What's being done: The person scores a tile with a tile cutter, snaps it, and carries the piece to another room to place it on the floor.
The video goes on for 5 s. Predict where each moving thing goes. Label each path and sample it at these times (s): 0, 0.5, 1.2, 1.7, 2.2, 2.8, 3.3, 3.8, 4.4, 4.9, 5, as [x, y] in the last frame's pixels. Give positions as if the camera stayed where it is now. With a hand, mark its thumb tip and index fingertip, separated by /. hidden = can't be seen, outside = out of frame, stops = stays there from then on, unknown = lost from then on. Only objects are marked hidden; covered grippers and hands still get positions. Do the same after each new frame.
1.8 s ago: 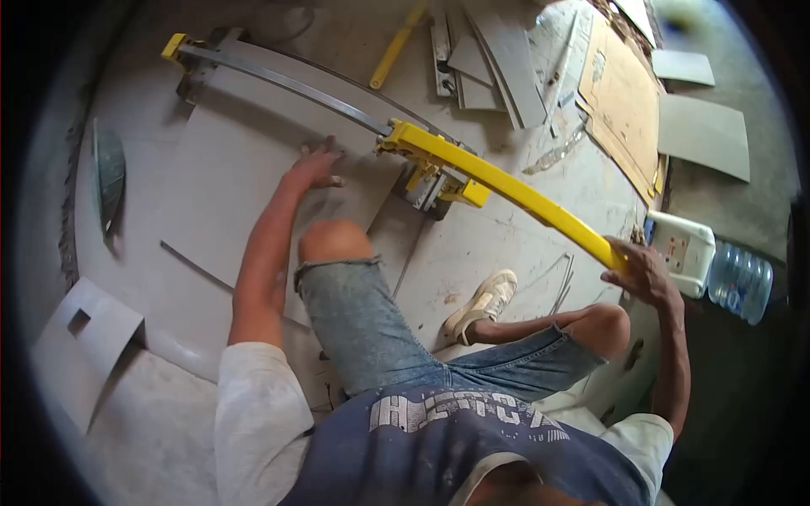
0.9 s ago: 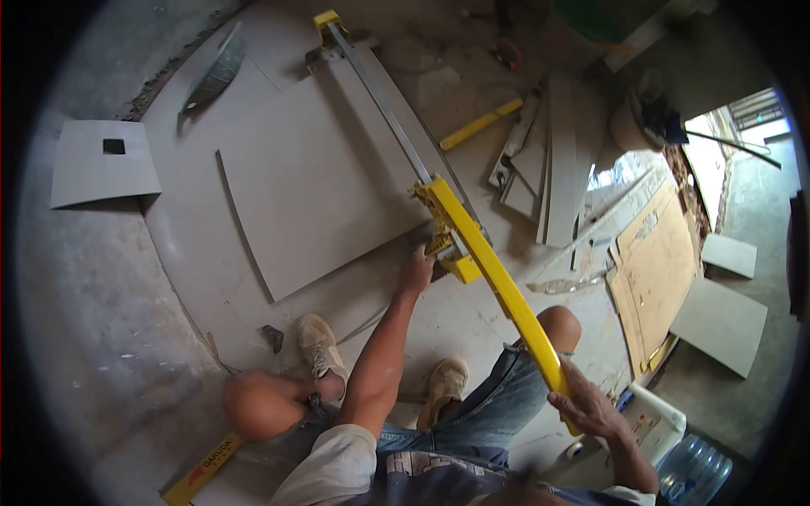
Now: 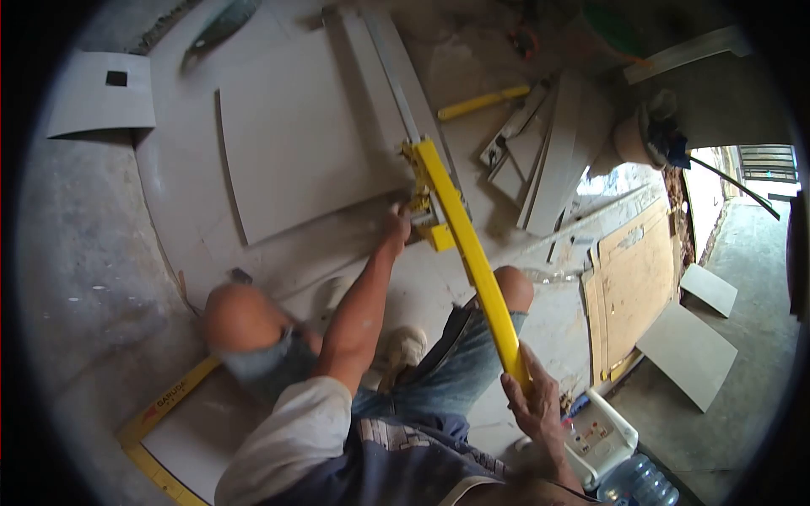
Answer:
yellow manual tile cutter with long handle: [433, 167] [424, 156] [430, 162] [434, 163] [440, 169] [453, 170] [459, 171] [455, 176] [443, 174] stops
right hand: [509, 380]/[521, 351] [500, 368]/[521, 336] [506, 372]/[529, 341] [500, 371]/[523, 345] [491, 372]/[510, 347] [491, 370]/[510, 350] [488, 370]/[505, 352] [488, 370]/[501, 349] [488, 369]/[501, 348] [498, 377]/[513, 357] [496, 376]/[511, 356]

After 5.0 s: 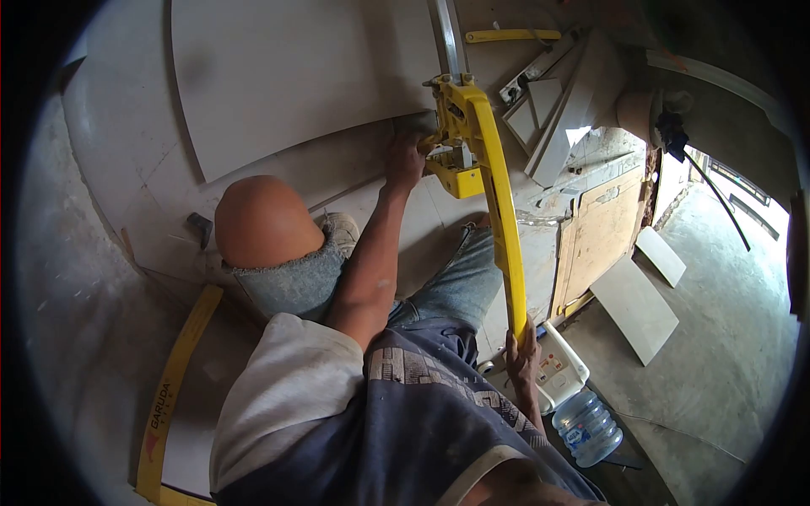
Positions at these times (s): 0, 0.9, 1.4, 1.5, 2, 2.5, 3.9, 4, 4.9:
right hand: [511, 335]/[524, 316] [506, 331]/[520, 314] [495, 322]/[509, 306] [494, 321]/[508, 305] [491, 319]/[502, 305] [490, 318]/[497, 317] [506, 330]/[513, 329] stops

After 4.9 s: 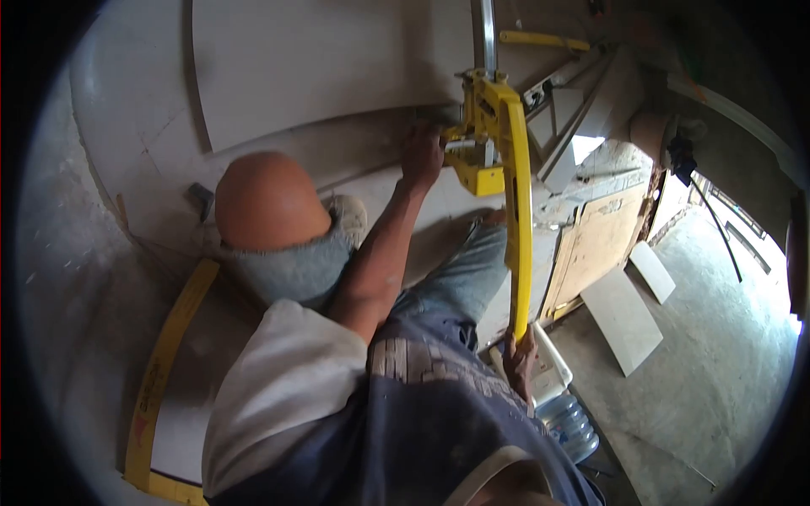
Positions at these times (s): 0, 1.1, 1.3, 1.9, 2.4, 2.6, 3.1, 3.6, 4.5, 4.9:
left hand: [443, 138]/[441, 127] [439, 134]/[437, 124] [438, 134]/[437, 123] [436, 134]/[434, 120] [435, 130]/[434, 121] [436, 131]/[434, 123] [435, 131]/[434, 122] [436, 131]/[435, 120] [438, 125]/[441, 111] [434, 116]/[432, 107]
right hand: [512, 329]/[517, 327] [499, 319]/[505, 318] [498, 315]/[504, 315] [491, 312]/[499, 311] [488, 312]/[495, 311] [489, 315]/[496, 314] [490, 315]/[497, 313] [489, 314]/[498, 311] [531, 350]/[541, 344] [533, 344]/[541, 336]

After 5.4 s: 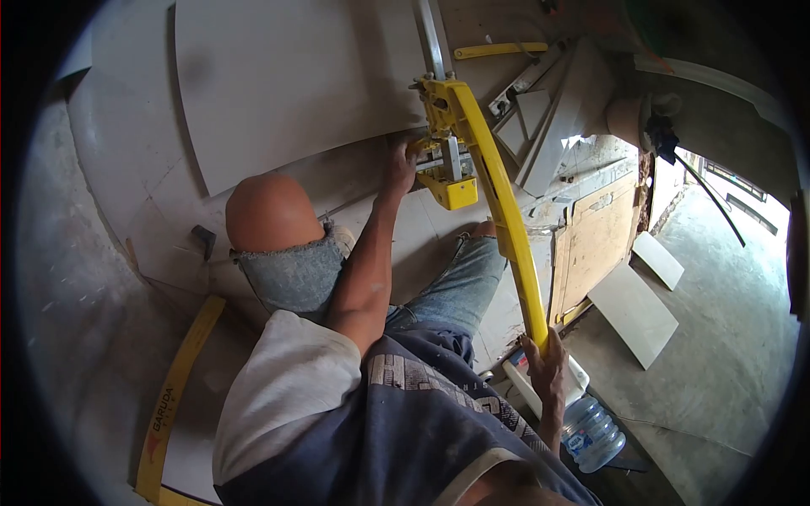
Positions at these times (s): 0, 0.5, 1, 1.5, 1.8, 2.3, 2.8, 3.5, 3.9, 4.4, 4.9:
yellow manual tile cutter with long handle: [461, 106] [462, 108] [460, 105] [461, 104] [465, 114] [493, 142] [459, 117] [461, 118] [463, 123] [462, 118] [467, 126]
right hand: [526, 343]/[536, 334] [532, 337]/[541, 330] [532, 338]/[540, 332] [538, 334]/[547, 327] [540, 338]/[551, 317] [526, 339]/[539, 316] [523, 343]/[539, 319] [504, 335]/[518, 314] [511, 339]/[525, 319] [502, 332]/[515, 313] [502, 334]/[516, 317]

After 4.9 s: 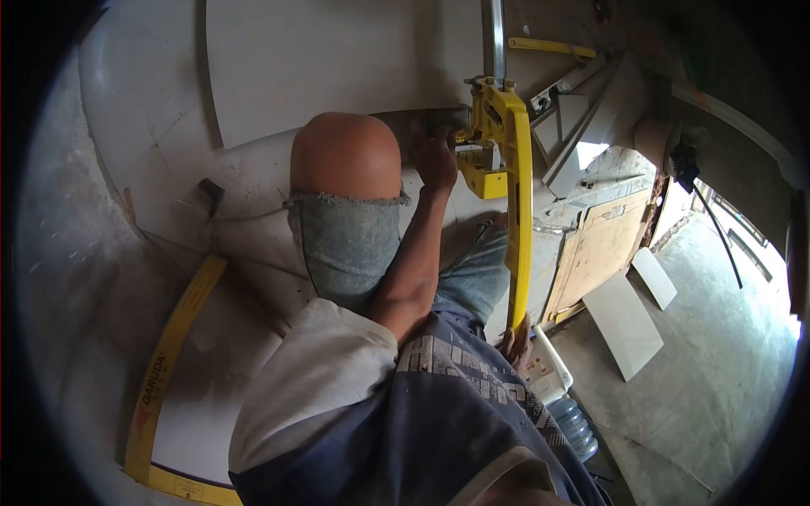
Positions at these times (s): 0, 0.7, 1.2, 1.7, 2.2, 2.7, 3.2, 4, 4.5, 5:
yellow manual tile cutter with long handle: [510, 118] [508, 117] [508, 119] [500, 119] [492, 124] [486, 120] [479, 112] [519, 107] [572, 140] [536, 99]
large light grey tile: [354, 38] [354, 38] [354, 38] [353, 23] [350, 22] [350, 21] [353, 14] [358, 4] stops
left hand: [453, 134]/[448, 128] [450, 130]/[445, 124] [447, 130]/[440, 122] [430, 62]/[423, 27] stops
right hand: [511, 330]/[526, 315] [498, 319]/[514, 303] [496, 317]/[510, 302] [495, 315]/[510, 300] [494, 315]/[508, 300] [495, 316]/[507, 300] [495, 311]/[509, 293] [524, 331]/[540, 307] [560, 361]/[588, 329] [557, 348]/[576, 322]

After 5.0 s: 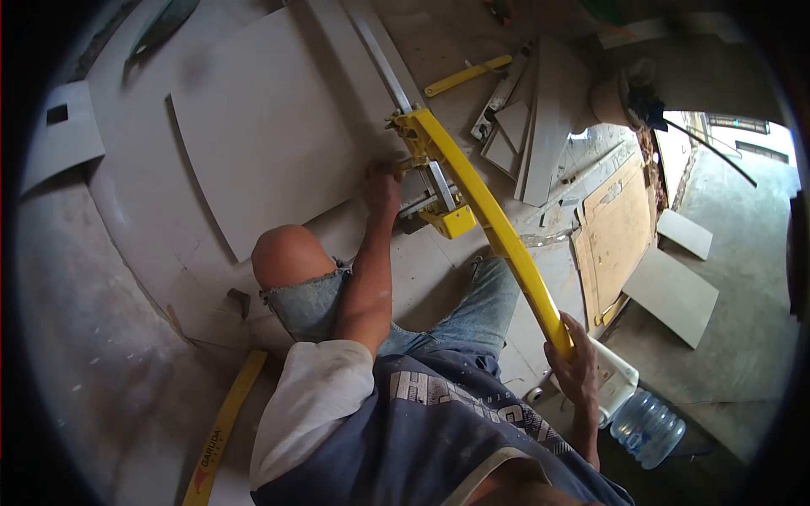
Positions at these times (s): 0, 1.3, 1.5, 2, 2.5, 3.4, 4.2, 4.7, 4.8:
yellow manual tile cutter with long handle: [434, 138] [423, 122] [422, 120] [405, 114] [404, 117] [431, 137] [434, 143] [438, 153] [436, 150]
left hand: [392, 173]/[389, 163] [401, 160]/[386, 148] [403, 159]/[391, 151] [403, 154]/[401, 155] [404, 161]/[401, 161] [407, 181]/[403, 177] [405, 179]/[409, 181] [406, 184]/[409, 184] [408, 186]/[412, 187]
right hand: [549, 345]/[563, 314] [536, 309]/[550, 279] [552, 313]/[567, 274] [556, 310]/[565, 275] [552, 308]/[565, 275] [546, 341]/[558, 315] [552, 345]/[561, 319] [560, 335]/[576, 303] [567, 338]/[583, 307]

